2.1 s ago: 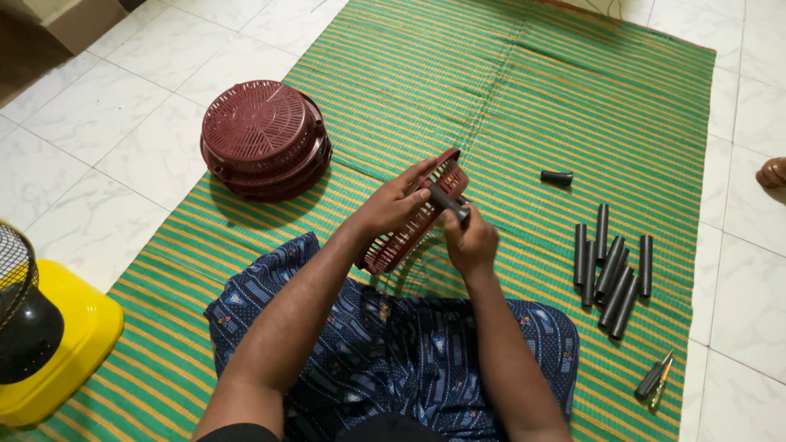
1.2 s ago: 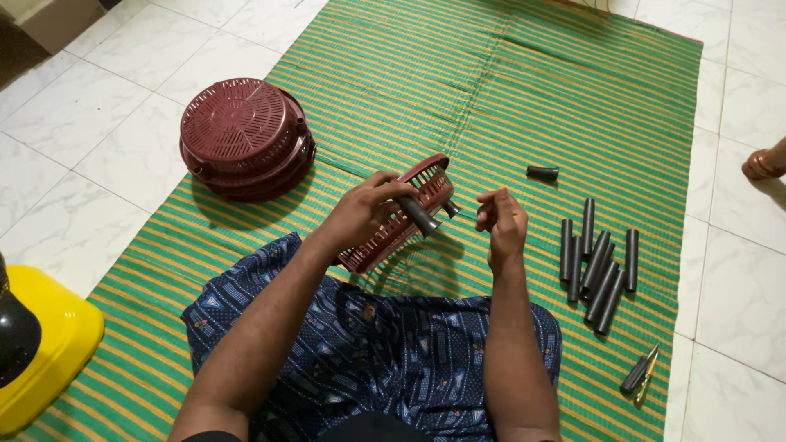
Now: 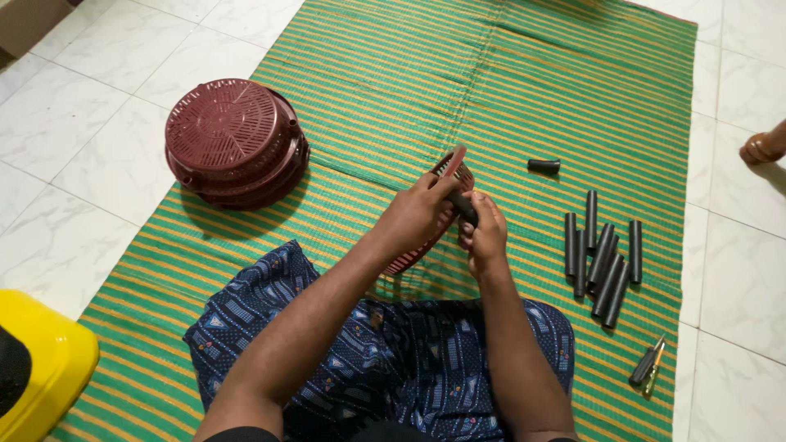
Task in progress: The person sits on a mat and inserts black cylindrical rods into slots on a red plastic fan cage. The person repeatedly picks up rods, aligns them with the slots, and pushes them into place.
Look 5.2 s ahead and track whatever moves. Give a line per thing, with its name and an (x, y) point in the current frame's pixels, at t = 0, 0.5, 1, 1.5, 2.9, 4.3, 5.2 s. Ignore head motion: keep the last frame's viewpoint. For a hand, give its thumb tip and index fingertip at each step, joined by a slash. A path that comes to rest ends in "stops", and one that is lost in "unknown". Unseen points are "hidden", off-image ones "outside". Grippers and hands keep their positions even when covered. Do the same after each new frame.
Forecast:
red plastic slotted basket: (427, 223) (439, 232) (425, 191) (433, 184) (415, 201) (373, 218) (380, 216)
black flared plastic leg: (462, 206) (491, 203) (474, 143) (475, 118) (455, 137) (390, 203) (399, 203)
black flared plastic leg: (544, 165) (544, 165) (544, 165) (544, 165) (515, 148) (423, 212) (452, 207)
left hand: (451, 212)/(459, 187) (479, 194)/(489, 180) (458, 127)/(463, 114) (459, 107)/(457, 100) (433, 133)/(431, 118) (367, 203)/(374, 183) (367, 205)/(377, 187)
right hand: (481, 193)/(466, 195) (606, 211)/(590, 206) (557, 186)/(542, 182) (498, 166)/(506, 153) (495, 151)/(501, 137) (389, 215)/(412, 194) (433, 197)/(429, 202)

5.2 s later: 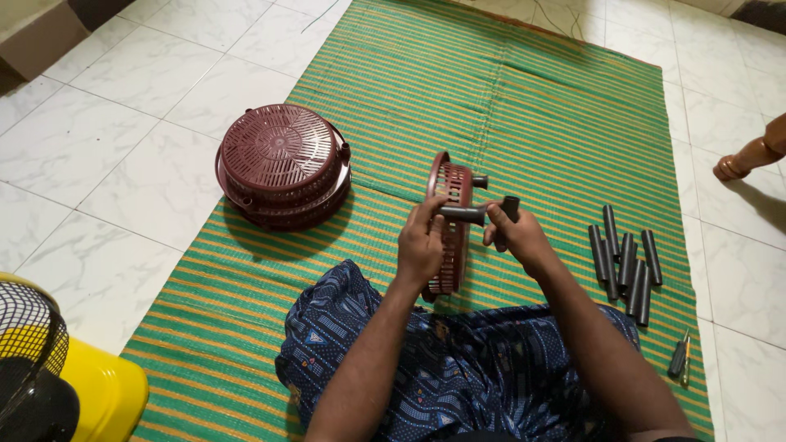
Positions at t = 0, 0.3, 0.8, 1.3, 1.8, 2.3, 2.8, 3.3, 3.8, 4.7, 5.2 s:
red plastic slotted basket: (450, 226) (434, 200) (437, 193) (439, 192) (441, 192) (442, 198) (448, 200) (448, 196) (443, 186) (432, 187) (440, 219)
black flared plastic leg: (462, 214) (460, 211) (459, 210) (460, 210) (464, 213) (463, 213) (465, 221) (466, 219) (467, 211) (467, 223) (424, 190)
black flared plastic leg: (507, 216) (514, 238) (510, 242) (500, 241) (499, 236) stops
left hand: (437, 216)/(445, 199) (436, 215)/(440, 197) (437, 214)/(441, 196) (438, 215)/(442, 197) (440, 216)/(444, 197) (439, 216)/(443, 197) (444, 217)/(442, 221) (440, 214)/(441, 212) (438, 211)/(441, 215) (448, 222)/(443, 224) (397, 200)/(417, 198)
right hand: (493, 207)/(482, 213) (498, 231)/(501, 234) (509, 245)/(515, 238) (499, 248)/(505, 225) (491, 228)/(499, 210) (474, 232)/(487, 196) (464, 229)/(466, 212) (472, 224)/(476, 210) (479, 218)/(482, 204) (480, 205)/(484, 230) (441, 277)/(455, 222)

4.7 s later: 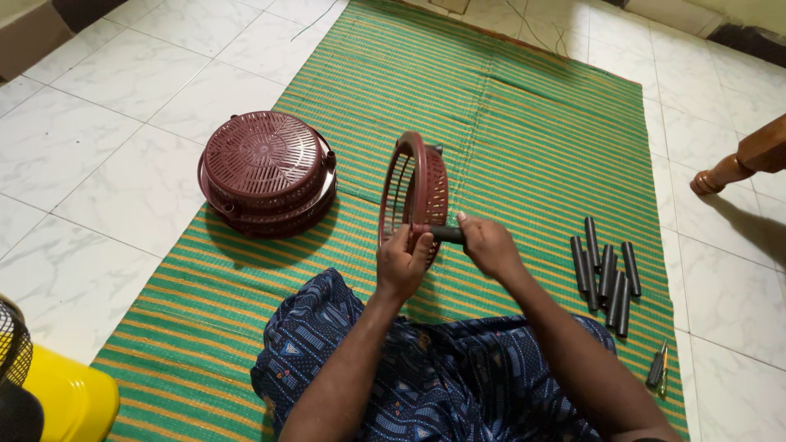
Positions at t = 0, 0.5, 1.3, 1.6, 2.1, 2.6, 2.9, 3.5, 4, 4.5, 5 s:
red plastic slotted basket: (415, 199) (424, 230) (423, 222) (421, 235) (457, 210) (436, 215) (419, 219) (429, 211) (432, 211) (432, 222) (438, 219)
black flared plastic leg: (451, 235) (408, 201) (437, 160) (422, 163) (476, 158) (450, 163) (438, 160) (450, 153) (445, 156) (448, 168) (451, 167)
black flared plastic leg: (483, 245) (483, 245) (483, 245) (483, 245) (483, 245) (483, 245) (483, 245) (483, 246) (486, 243) (499, 225) (490, 244)
left hand: (430, 234)/(427, 236) (380, 211)/(401, 209) (429, 227)/(423, 214) (409, 223)/(412, 206) (454, 268)/(439, 218) (439, 250)/(416, 208) (411, 228)/(397, 201) (422, 230)/(409, 198) (441, 239)/(437, 223) (442, 254)/(438, 236) (443, 246)/(442, 231)
right hand: (463, 217)/(468, 242) (424, 289)/(438, 234) (421, 275)/(449, 221) (424, 280)/(444, 226) (460, 236)/(474, 211) (451, 264)/(455, 233) (489, 238)/(506, 213) (473, 256)/(472, 237) (478, 245)/(484, 228) (513, 228)/(512, 210) (495, 238)/(484, 219)

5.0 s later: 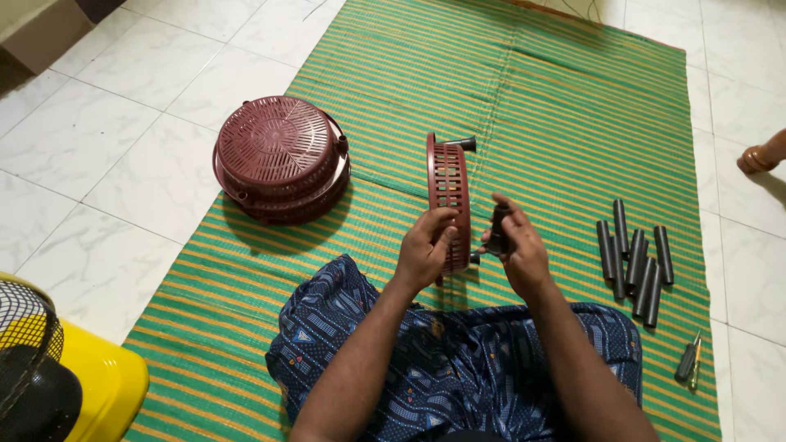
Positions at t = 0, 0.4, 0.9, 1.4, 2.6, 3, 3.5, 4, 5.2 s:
black flared plastic leg: (499, 228) (500, 239) (496, 235) (500, 235) (493, 240) (495, 236) (495, 233) (477, 230) (478, 228)
right hand: (508, 219)/(498, 198) (489, 246)/(488, 219) (490, 247)/(499, 230) (493, 244)/(505, 225) (489, 247)/(496, 229) (491, 243)/(497, 225) (502, 243)/(506, 222) (488, 238)/(494, 219) (488, 235)/(494, 208)

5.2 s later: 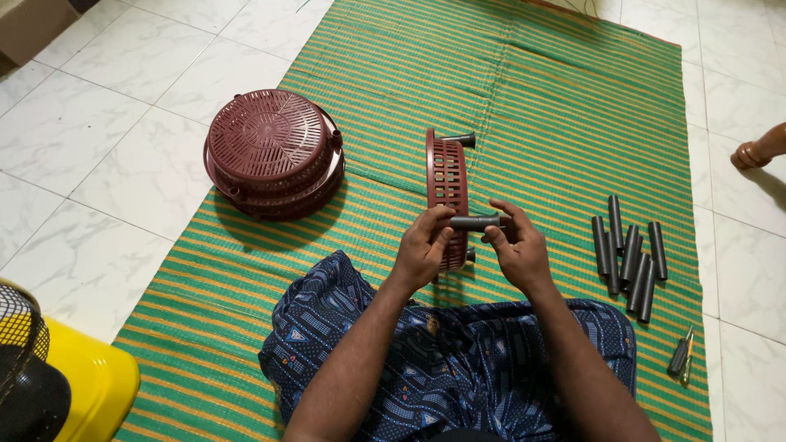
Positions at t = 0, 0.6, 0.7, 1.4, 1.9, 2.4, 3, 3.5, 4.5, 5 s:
black flared plastic leg: (461, 140) (467, 142) (474, 145) stops
right hand: (485, 230)/(492, 203) (488, 231)/(491, 220) (489, 224)/(493, 234) (484, 243)/(492, 223) (497, 227)/(500, 221) (491, 236)/(498, 210) (490, 237)/(491, 224) (490, 238)/(492, 223) (497, 237)/(500, 216) (494, 234)/(497, 212)

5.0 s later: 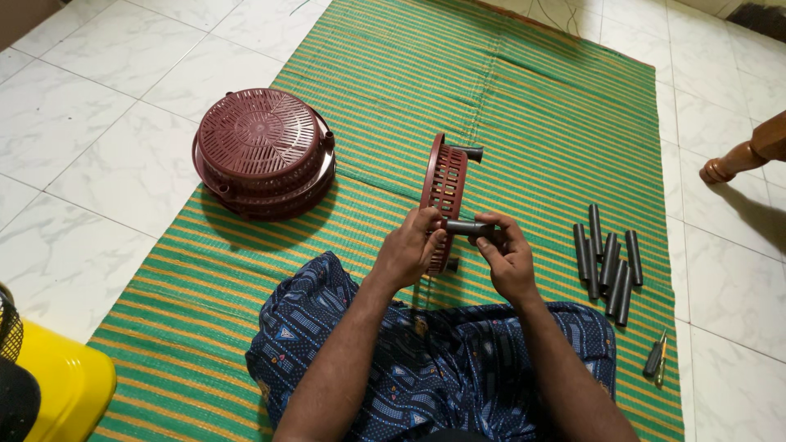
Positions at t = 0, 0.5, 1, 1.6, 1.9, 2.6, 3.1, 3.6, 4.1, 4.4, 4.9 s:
red plastic slotted basket: (443, 198) (439, 199) (443, 200) (441, 199) (440, 200) (442, 200) (447, 202) (452, 205) stops
black flared plastic leg: (469, 153) (466, 153) (468, 155) (465, 153) (465, 154) (470, 153) (478, 158) (484, 162) (483, 159) (489, 166) (485, 166)
black flared plastic leg: (469, 228) (469, 228) (464, 229) (460, 227) (458, 228) (456, 231) (457, 235) (455, 238) (460, 239) (460, 242) (454, 239)
left hand: (443, 230)/(438, 215) (434, 226)/(439, 215) (435, 229)/(441, 216) (435, 228)/(440, 214) (433, 226)/(439, 213) (433, 229)/(440, 215) (433, 229)/(445, 217) (436, 231)/(445, 205) (440, 236)/(449, 203) (441, 231)/(447, 197) (434, 227)/(441, 197)
right hand: (481, 240)/(483, 218) (481, 239)/(483, 217) (476, 239)/(474, 220) (472, 240)/(474, 222) (465, 240)/(470, 221) (462, 236)/(468, 228) (459, 238)/(467, 236) (462, 232)/(466, 243) (469, 225)/(457, 234) (462, 243)/(465, 233) (457, 245)/(460, 233)

